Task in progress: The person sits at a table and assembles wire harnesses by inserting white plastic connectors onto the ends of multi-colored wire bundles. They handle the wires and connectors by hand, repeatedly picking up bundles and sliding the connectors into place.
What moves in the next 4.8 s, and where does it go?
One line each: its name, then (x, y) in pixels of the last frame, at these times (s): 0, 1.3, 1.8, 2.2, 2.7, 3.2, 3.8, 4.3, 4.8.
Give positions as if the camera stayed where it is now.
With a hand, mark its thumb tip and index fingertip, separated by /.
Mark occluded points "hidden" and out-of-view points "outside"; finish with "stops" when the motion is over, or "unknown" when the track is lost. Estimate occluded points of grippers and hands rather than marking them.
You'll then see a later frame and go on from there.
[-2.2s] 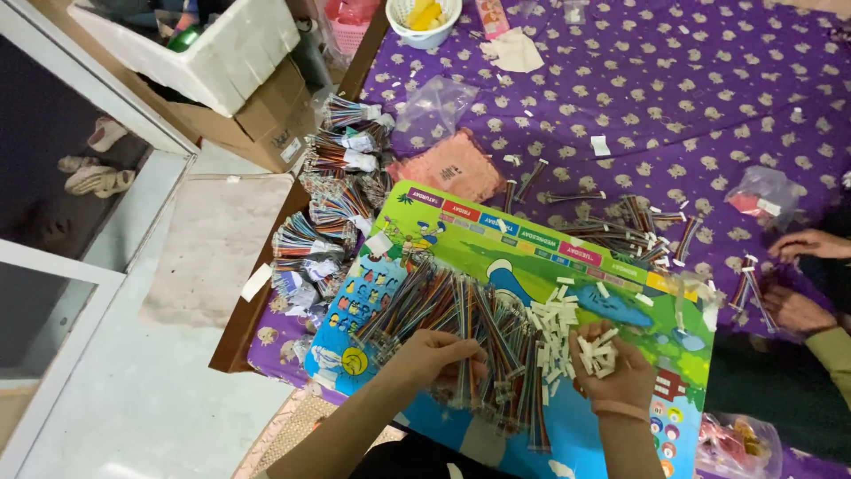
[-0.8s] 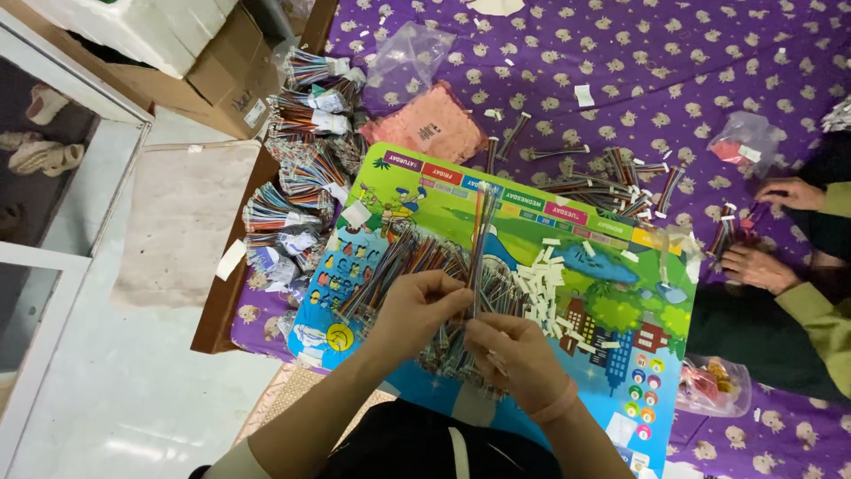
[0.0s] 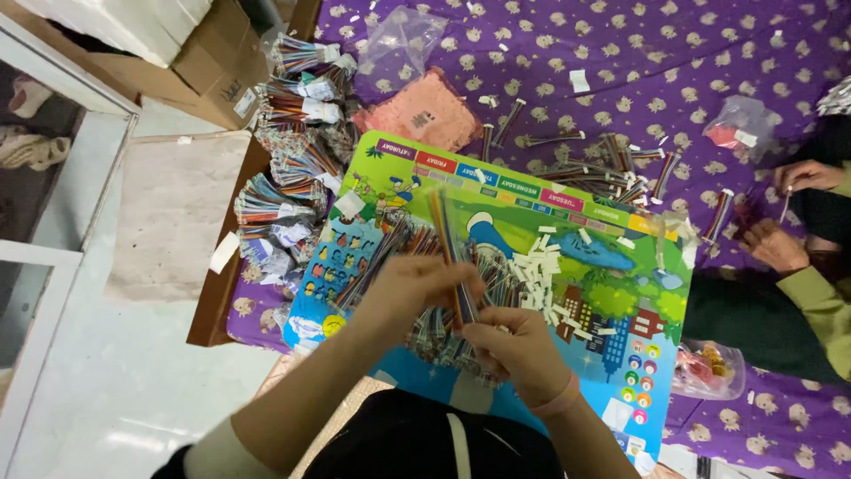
multi-colored wire bundle: (452, 259) (430, 326) (432, 330) (415, 333) (411, 332) (414, 331) (411, 330) (403, 329) (397, 334)
handful of white plastic connectors: hidden (510, 316) (516, 335) (536, 342) (541, 346) (544, 349) (541, 349) (536, 332) (527, 326)
left hand: (468, 260)/(477, 277) (476, 287)/(481, 299) (483, 304)/(495, 310) (470, 325)/(477, 334) (473, 328)/(479, 335) (473, 327)/(483, 334) (472, 327)/(477, 335) (466, 323)/(470, 340) (469, 329)/(475, 343)
right hand: (463, 327)/(476, 349) (499, 263)/(474, 280) (497, 292)/(479, 289) (503, 309)/(487, 313) (501, 318)/(487, 309) (504, 320)/(489, 312) (497, 316)/(483, 312) (491, 318)/(481, 312) (487, 325)/(478, 319)

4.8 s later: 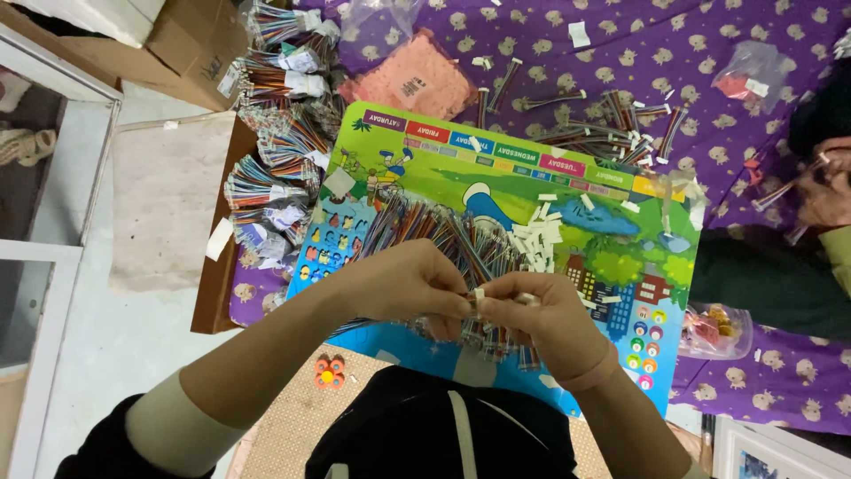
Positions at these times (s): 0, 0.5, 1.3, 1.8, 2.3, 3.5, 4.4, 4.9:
multi-colored wire bundle: (392, 315) (392, 326) (398, 314) (398, 314) (396, 299) (402, 278) (482, 180) (482, 180)
handful of white plastic connectors: (528, 301) (522, 305) (526, 301) (528, 300) (514, 297) (516, 323) hidden hidden
white plastic connector: (479, 298) (473, 306) (476, 301) (480, 294) (470, 290) (482, 277) (528, 191) (528, 191)
left hand: (466, 308)/(473, 322) (451, 305)/(455, 317) (464, 290)/(457, 317) (465, 298)/(448, 329) (462, 294)/(449, 324) (469, 279)/(453, 287) (477, 270)/(472, 275) (474, 294)/(471, 304)
right hand: (486, 301)/(477, 296) (479, 308)/(471, 302) (482, 301)/(476, 301) (483, 298)/(480, 298) (472, 294)/(470, 296) (491, 275)/(478, 280) (494, 295)/(503, 296) (492, 302)/(493, 315)

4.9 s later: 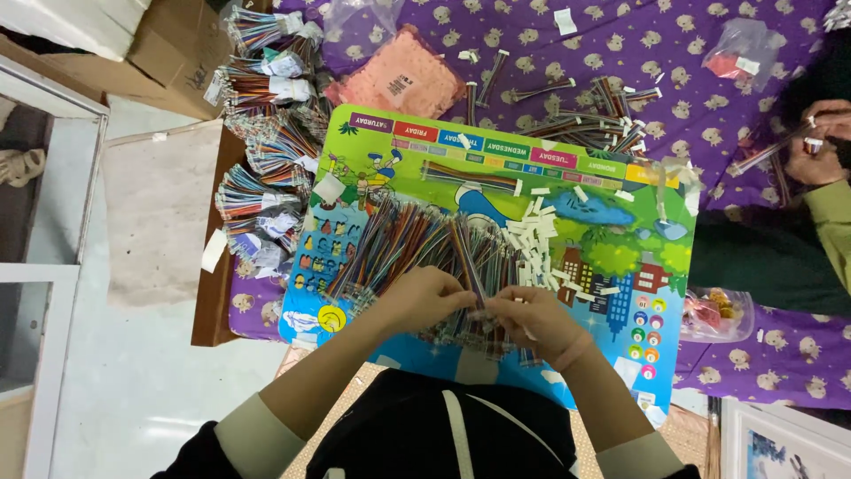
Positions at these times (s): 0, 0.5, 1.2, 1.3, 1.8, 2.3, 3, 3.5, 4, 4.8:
multi-colored wire bundle: (469, 266) (452, 243) (446, 310) (444, 318) (442, 325) (444, 331) (430, 336) (420, 325) (443, 343) (432, 326)
handful of white plastic connectors: hidden hidden (533, 305) (525, 306) (526, 309) (526, 313) (518, 323) (515, 298) (508, 301) (500, 307)
left hand: (469, 295)/(468, 305) (466, 253)/(477, 257) (477, 256)/(479, 270) (484, 271)/(483, 288) (483, 276)/(485, 294) (485, 284)/(490, 299) (478, 288)/(483, 295) (466, 282)/(476, 291) (489, 312)/(496, 320) (481, 293)/(489, 300)
right hand: (489, 301)/(490, 314) (468, 299)/(464, 315) (498, 254)/(477, 261) (491, 245)/(475, 254) (495, 253)/(475, 264) (490, 254)/(477, 267) (492, 262)/(478, 290) (506, 274)/(481, 255) (497, 261)/(481, 252) (480, 273)/(456, 268)

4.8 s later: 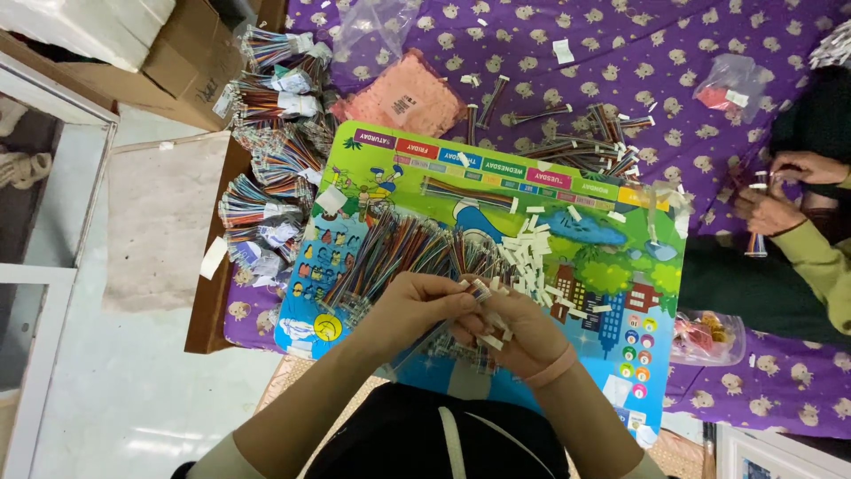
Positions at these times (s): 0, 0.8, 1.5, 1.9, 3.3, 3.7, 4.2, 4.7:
multi-colored wire bundle: (428, 335) (418, 334) (405, 326) (402, 323) (399, 321) (399, 324) (396, 327) (397, 334)
handful of white plastic connectors: (495, 319) (519, 307) (535, 321) (537, 319) (533, 315) (528, 305) (522, 311) (523, 317)
left hand: (477, 303)/(484, 310) (477, 310)/(489, 316) (467, 316)/(476, 325) (466, 315)/(471, 324) (460, 318)/(470, 322) (459, 319)/(471, 323) (459, 323)/(471, 326) (461, 330)/(471, 333)
right hand: (476, 286)/(453, 280) (488, 299)/(472, 286) (495, 307)/(479, 292) (494, 305)/(477, 291) (490, 311)/(476, 301) (487, 310)/(474, 303) (484, 313)/(472, 309) (485, 322)/(476, 321)

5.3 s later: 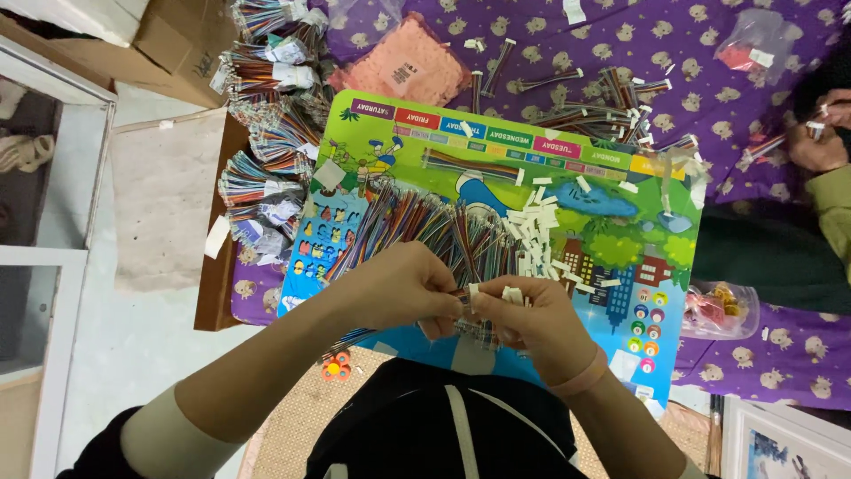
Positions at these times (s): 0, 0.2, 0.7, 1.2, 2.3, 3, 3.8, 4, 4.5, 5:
multi-colored wire bundle: (395, 319) (393, 317) (398, 292) (398, 279) (447, 187) stops
multi-colored wire bundle: hidden hidden hidden hidden (475, 275) (465, 293) (433, 261) (434, 263) (439, 307) (436, 315)
handful of white plastic connectors: (515, 295) (515, 293) (518, 286) (515, 281) (508, 291) (526, 361) (493, 327) (493, 331) (526, 314) (515, 308)
white plastic connector: (473, 294) (473, 290) (478, 279) (478, 270) (495, 192) stops
left hand: (459, 308)/(461, 321) (459, 306)/(462, 319) (460, 288)/(462, 309) (458, 275)/(456, 298) (478, 287)/(460, 304) (455, 270)/(481, 277) (436, 232)/(452, 235) (423, 200)/(443, 208) (484, 270)/(489, 286) (463, 279)/(466, 290)
right hand: (479, 298)/(469, 296) (480, 296)/(472, 288) (484, 285)/(479, 276) (483, 277)/(474, 271) (491, 286)/(494, 315) (488, 325)/(494, 337) (456, 332)/(461, 346) (463, 331)/(447, 335) (498, 243)/(477, 256) (487, 242)/(470, 253)

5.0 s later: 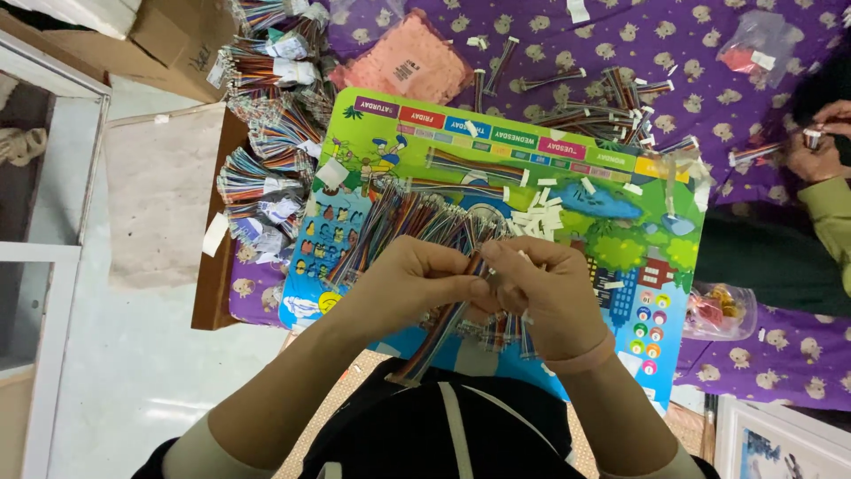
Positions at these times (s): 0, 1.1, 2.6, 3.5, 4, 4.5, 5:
multi-colored wire bundle: (445, 319) (434, 320) (432, 320) (431, 321) (430, 325) (434, 328) (424, 327)
handful of white plastic connectors: (525, 313) (516, 326) (509, 328) (510, 324) (508, 330) (505, 331) (493, 312)
left hand: (474, 283)/(477, 294) (480, 290)/(474, 307) (462, 286)/(459, 303) (475, 288)/(452, 315) (477, 289)/(476, 309) (459, 290)/(459, 308) (471, 286)/(470, 301)
right hand: (497, 245)/(479, 256) (500, 249)/(484, 284) (497, 252)/(479, 293) (485, 260)/(503, 315) (492, 261)/(511, 313) (493, 259)/(471, 276) (485, 250)/(465, 257)

